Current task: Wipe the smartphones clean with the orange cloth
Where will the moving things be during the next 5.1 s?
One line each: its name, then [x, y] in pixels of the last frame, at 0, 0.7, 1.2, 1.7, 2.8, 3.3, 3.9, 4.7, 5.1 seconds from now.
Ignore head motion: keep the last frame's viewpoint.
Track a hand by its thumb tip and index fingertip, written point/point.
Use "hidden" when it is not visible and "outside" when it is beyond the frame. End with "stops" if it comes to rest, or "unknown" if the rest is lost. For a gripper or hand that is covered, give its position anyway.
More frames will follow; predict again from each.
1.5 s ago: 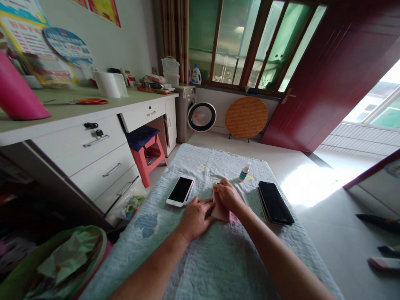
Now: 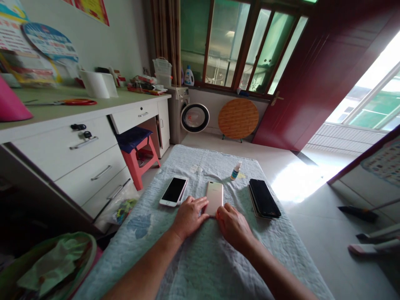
rose gold smartphone: [214, 199] [214, 200] [214, 197] [214, 195] [214, 199] [214, 199] [214, 197] [211, 190] [221, 190]
orange cloth: hidden hidden hidden hidden [234, 203] [243, 202] stops
left hand: [208, 215]/[210, 201] [208, 215]/[211, 203] [201, 211]/[211, 202] [200, 210]/[211, 201] [212, 220]/[208, 199] [212, 219]/[210, 201] [214, 218]/[212, 202] [209, 205]/[215, 201] [212, 210]/[221, 195]
right hand: [220, 215]/[219, 220] [216, 183]/[214, 186] [212, 212]/[210, 216] [206, 213]/[205, 213] [230, 204]/[229, 203] [224, 210]/[221, 209] [221, 205]/[220, 198] [212, 203]/[210, 196] [218, 202]/[216, 193]

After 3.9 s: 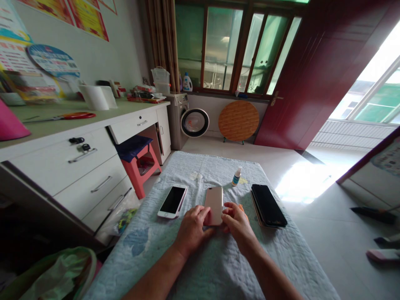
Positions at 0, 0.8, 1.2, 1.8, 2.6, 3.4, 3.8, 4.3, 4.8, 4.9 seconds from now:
rose gold smartphone: [214, 206] [210, 199] [220, 199] [234, 189] [266, 199] [265, 201] [269, 202] stops
orange cloth: [239, 209] [239, 209] [239, 209] [239, 209] [239, 209] [239, 209] [239, 209] [237, 216] stops
left hand: [215, 229]/[212, 211] [209, 215]/[215, 211] [212, 221]/[221, 204] [210, 225]/[217, 212] [206, 218]/[211, 209] [206, 218]/[213, 210] [195, 206]/[196, 194] [184, 206]/[172, 190] [179, 205]/[169, 193] [179, 205]/[169, 193]
right hand: [222, 215]/[221, 207] [211, 215]/[209, 205] [218, 213]/[216, 202] [236, 209]/[238, 188] [267, 207]/[274, 194] [262, 207]/[274, 194] [233, 213]/[231, 201] [227, 219]/[231, 203] [228, 219]/[231, 210] [228, 219]/[231, 210]

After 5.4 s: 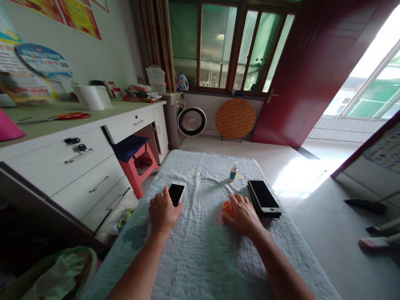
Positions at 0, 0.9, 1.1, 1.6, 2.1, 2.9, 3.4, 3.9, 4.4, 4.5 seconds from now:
orange cloth: [229, 208] [230, 204] [229, 206] [217, 207] [214, 205] [217, 197] [205, 209] [210, 203] [218, 195] [219, 195]
white smartphone: [174, 197] [205, 207] [206, 209] [211, 211] [211, 211] [212, 210] stops
left hand: [177, 200]/[166, 187] [206, 214]/[202, 198] [209, 223]/[204, 200] [213, 230]/[212, 203] [213, 228]/[212, 203] [213, 227]/[212, 207] [212, 225]/[209, 202] [212, 224]/[211, 205] [207, 224]/[212, 217] [207, 223]/[212, 217]
right hand: [225, 214]/[228, 202] [227, 203]/[228, 205] [226, 203]/[228, 196] [220, 202]/[220, 202] [213, 208]/[212, 207] [221, 200]/[217, 204] [211, 217]/[204, 219] [212, 209]/[209, 210] [222, 199]/[216, 199] [223, 198]/[218, 198]

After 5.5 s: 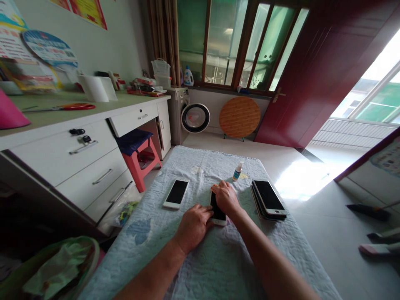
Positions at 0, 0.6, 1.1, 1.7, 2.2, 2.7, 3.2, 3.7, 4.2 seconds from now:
orange cloth: [214, 188] [225, 190] [213, 189] [226, 192] [226, 214] [225, 189] [225, 204] [224, 214] [224, 194]
right hand: [216, 190]/[214, 194] [227, 192]/[224, 195] [214, 193]/[210, 191] [227, 194]/[224, 199] [231, 218]/[224, 219] [227, 192]/[223, 194] [228, 205]/[231, 215] [231, 219]/[223, 222] [225, 195]/[221, 195]

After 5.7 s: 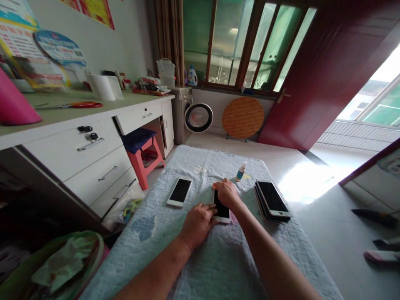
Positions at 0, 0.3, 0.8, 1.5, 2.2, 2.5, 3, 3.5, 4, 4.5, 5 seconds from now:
orange cloth: [215, 187] [216, 186] [228, 188] [212, 194] [213, 189] [212, 193] [215, 193] [218, 193] [220, 195] [230, 193] [230, 211]
right hand: [218, 187]/[215, 189] [219, 186]/[216, 186] [230, 189]/[227, 189] [215, 195]/[210, 196] [216, 189]/[211, 189] [215, 194]/[210, 196] [212, 211]/[211, 210] [220, 199]/[216, 199] [222, 199]/[217, 200] [230, 195]/[228, 199] [232, 213]/[232, 221]

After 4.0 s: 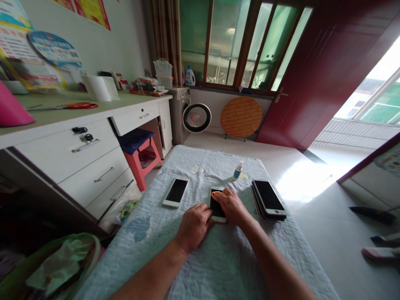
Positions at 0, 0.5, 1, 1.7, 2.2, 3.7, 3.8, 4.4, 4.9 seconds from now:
orange cloth: [217, 195] [227, 193] [226, 210] [225, 200] [220, 205] [213, 188] [210, 189] [225, 190] [221, 188]
right hand: [218, 199]/[214, 200] [227, 194]/[225, 198] [228, 212]/[229, 220] [226, 201]/[226, 208] [223, 205]/[218, 206] [214, 190]/[213, 194] [212, 191]/[212, 195] [225, 190]/[225, 195] [223, 191]/[221, 194]

